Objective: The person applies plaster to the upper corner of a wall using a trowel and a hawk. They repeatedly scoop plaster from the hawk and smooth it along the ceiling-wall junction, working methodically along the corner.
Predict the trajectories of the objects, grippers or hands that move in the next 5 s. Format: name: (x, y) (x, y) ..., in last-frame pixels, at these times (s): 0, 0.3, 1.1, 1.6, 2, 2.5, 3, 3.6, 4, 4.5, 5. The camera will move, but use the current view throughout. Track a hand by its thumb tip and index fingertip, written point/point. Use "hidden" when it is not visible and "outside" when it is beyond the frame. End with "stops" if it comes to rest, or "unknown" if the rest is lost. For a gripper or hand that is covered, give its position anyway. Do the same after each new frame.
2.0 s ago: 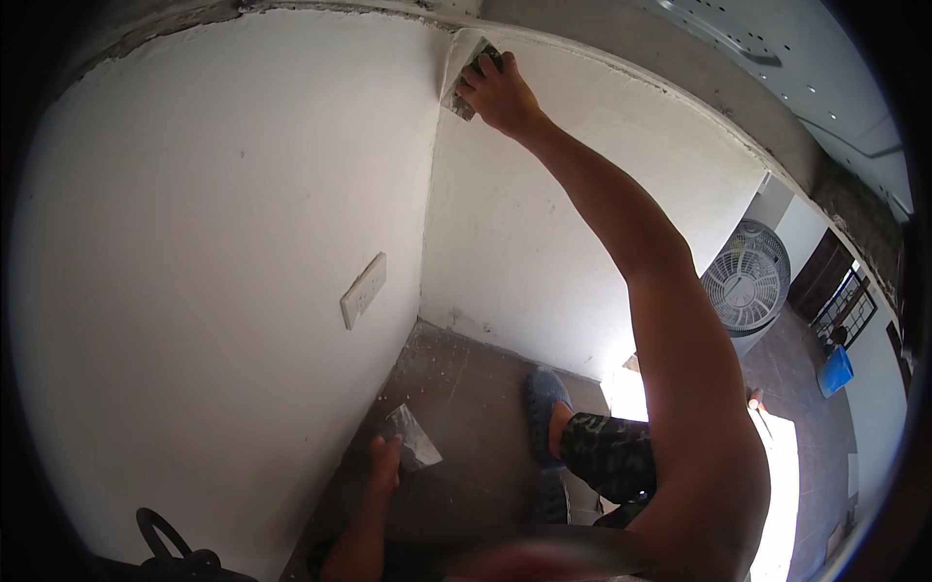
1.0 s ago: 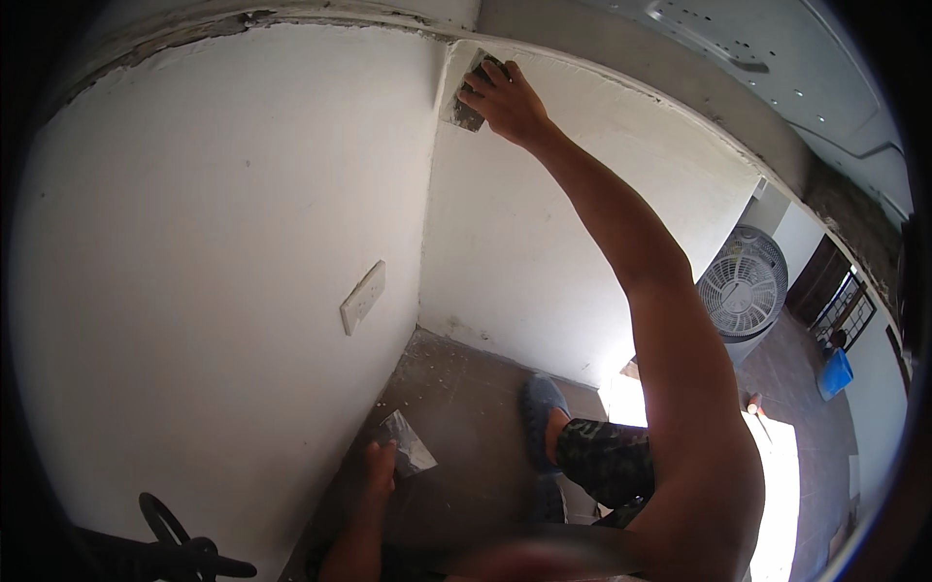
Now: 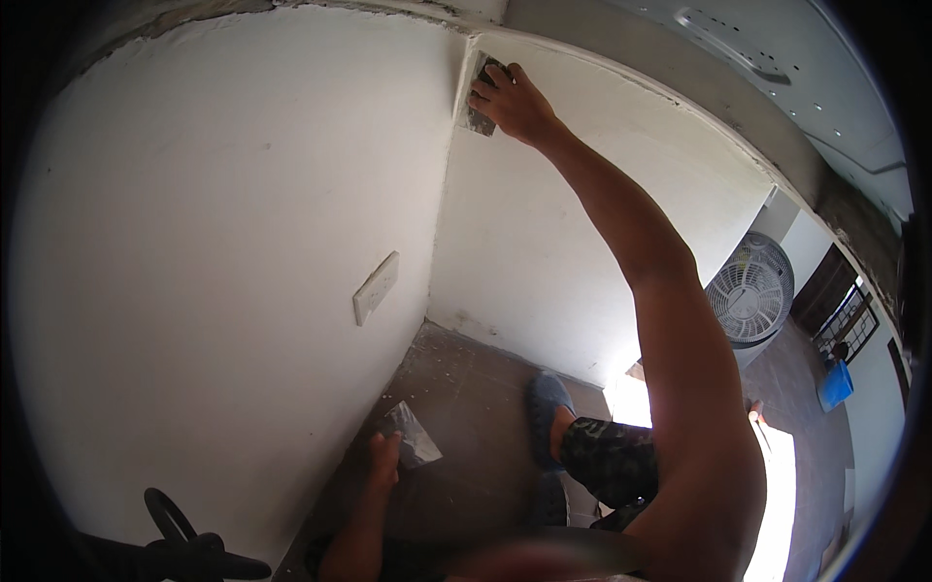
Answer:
rectangular metal plaster scraper: (485, 95) (481, 85) (638, 102) (605, 122) (577, 153) (556, 89) (560, 77) (509, 64) (493, 144) (492, 81) (645, 163)
right hand: (497, 107)/(480, 99) (498, 93)/(482, 82) (634, 117)/(631, 94) (601, 137)/(595, 111) (576, 156)/(566, 130) (542, 105)/(543, 82) (549, 90)/(545, 66) (498, 78)/(495, 62) (489, 157)/(481, 144) (512, 93)/(494, 84) (649, 184)/(637, 157)

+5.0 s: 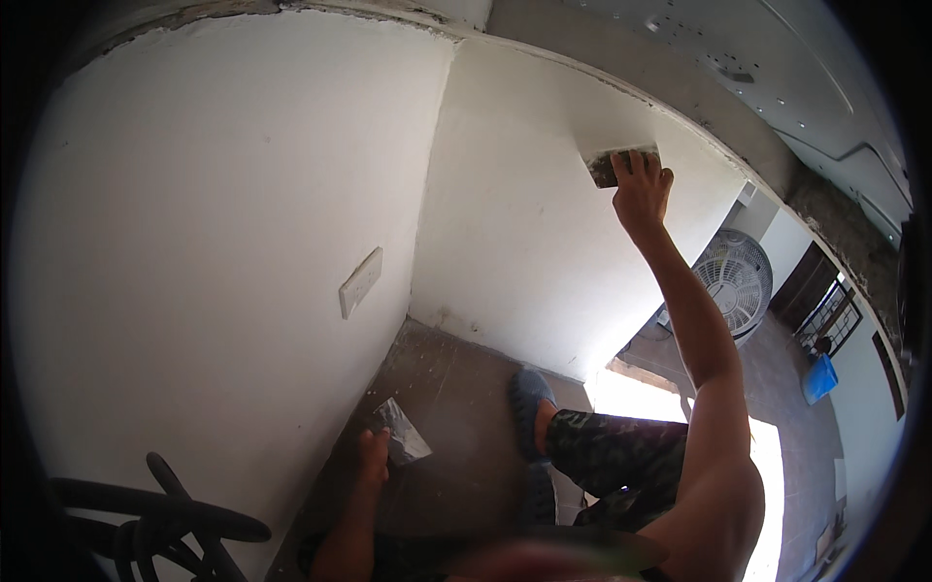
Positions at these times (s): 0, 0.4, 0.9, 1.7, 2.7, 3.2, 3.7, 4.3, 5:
rectangular metal plaster scraper: (620, 162) (457, 118) (620, 162) (556, 167) (599, 137) (548, 338) (525, 419) (556, 383) (497, 438)
rectangular metal plaster scraper: (399, 432) (401, 432) (403, 432) (406, 434) (407, 431) (431, 414) (410, 398) (446, 426) (423, 422)
left hand: (387, 429)/(383, 433) (384, 429)/(381, 430) (385, 429)/(385, 432) (386, 428)/(383, 432) (390, 428)/(387, 427) (404, 411)/(414, 402) (394, 433)/(396, 404) (435, 446)/(440, 439) (383, 426)/(394, 413)
right hand: (625, 182)/(613, 156) (469, 129)/(460, 124) (622, 173)/(616, 152) (555, 175)/(550, 150) (593, 149)/(587, 124) (541, 350)/(536, 345) (531, 419)/(517, 408) (565, 385)/(550, 374) (520, 418)/(503, 424)

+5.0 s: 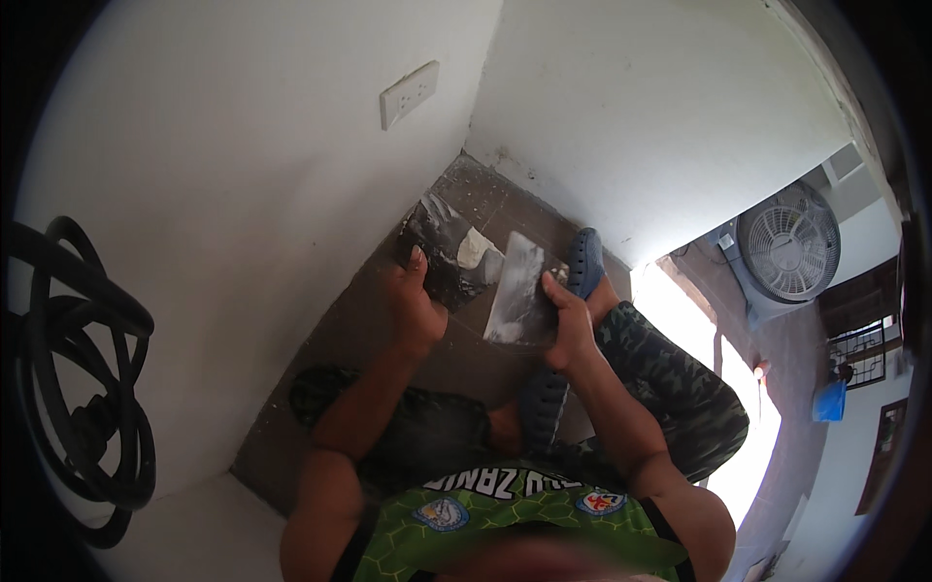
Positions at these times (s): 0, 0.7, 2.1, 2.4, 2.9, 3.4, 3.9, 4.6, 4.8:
rectangular metal plaster scraper: (524, 290) (705, 164) (681, 66) outside (688, 30) outside (756, 28) (742, 10) (685, 64)
rectangular metal plaster scraper: (450, 252) (453, 259) (439, 255) stops
left hand: (406, 248)/(422, 238) (438, 277)/(444, 258) (423, 265)/(423, 264) (423, 258)/(426, 247) (424, 261)/(424, 266) (419, 255)/(421, 251) (417, 253)/(420, 264) stops
right hand: (555, 274)/(535, 276) (709, 173)/(701, 157) (680, 75)/(677, 46) outside (682, 37)/(675, 9) outside (745, 38)/(744, 14) (732, 22)/outside (688, 72)/(678, 45)

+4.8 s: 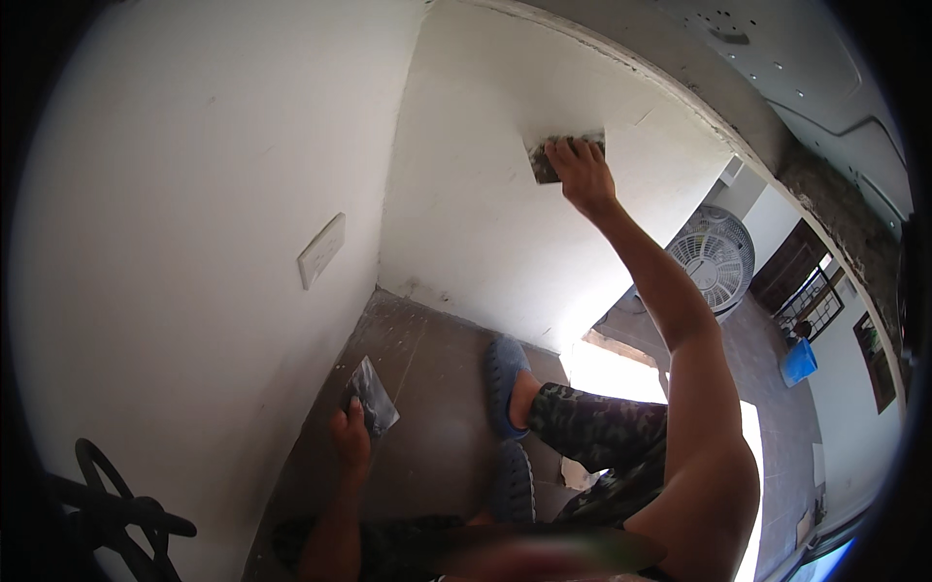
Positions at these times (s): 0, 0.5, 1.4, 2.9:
rectangular metal plaster scraper: (565, 156) (635, 137) (622, 156) (617, 77)
right hand: (568, 162)/(556, 140) (631, 147)/(631, 118) (620, 171)/(613, 141) (606, 93)/(600, 65)

